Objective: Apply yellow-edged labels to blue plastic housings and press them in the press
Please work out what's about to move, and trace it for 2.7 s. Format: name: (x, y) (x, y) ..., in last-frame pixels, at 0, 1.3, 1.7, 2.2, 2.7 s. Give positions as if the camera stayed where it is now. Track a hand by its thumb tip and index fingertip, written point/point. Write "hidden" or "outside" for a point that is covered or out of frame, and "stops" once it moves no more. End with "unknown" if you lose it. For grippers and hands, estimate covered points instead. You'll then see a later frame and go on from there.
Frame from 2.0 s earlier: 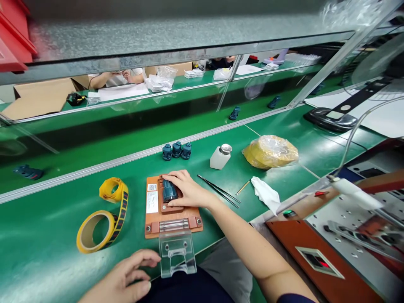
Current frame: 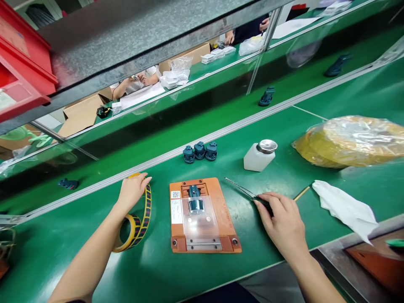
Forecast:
black tweezers: (246, 192) (170, 176) (207, 172) (214, 177) (216, 177)
yellow label roll: (131, 224) (128, 238) (134, 227) (129, 225) (129, 225)
small dark label: hidden (146, 196) (182, 199) (194, 205) (194, 205)
left hand: (149, 178)/(149, 176) (146, 193)/(148, 194) (156, 183)/(148, 178) (204, 261)/(203, 233) (202, 252)/(204, 232)
right hand: (257, 202)/(258, 198) (158, 184)/(164, 181) (193, 183)/(199, 181) (203, 188)/(207, 187) (203, 189)/(208, 189)

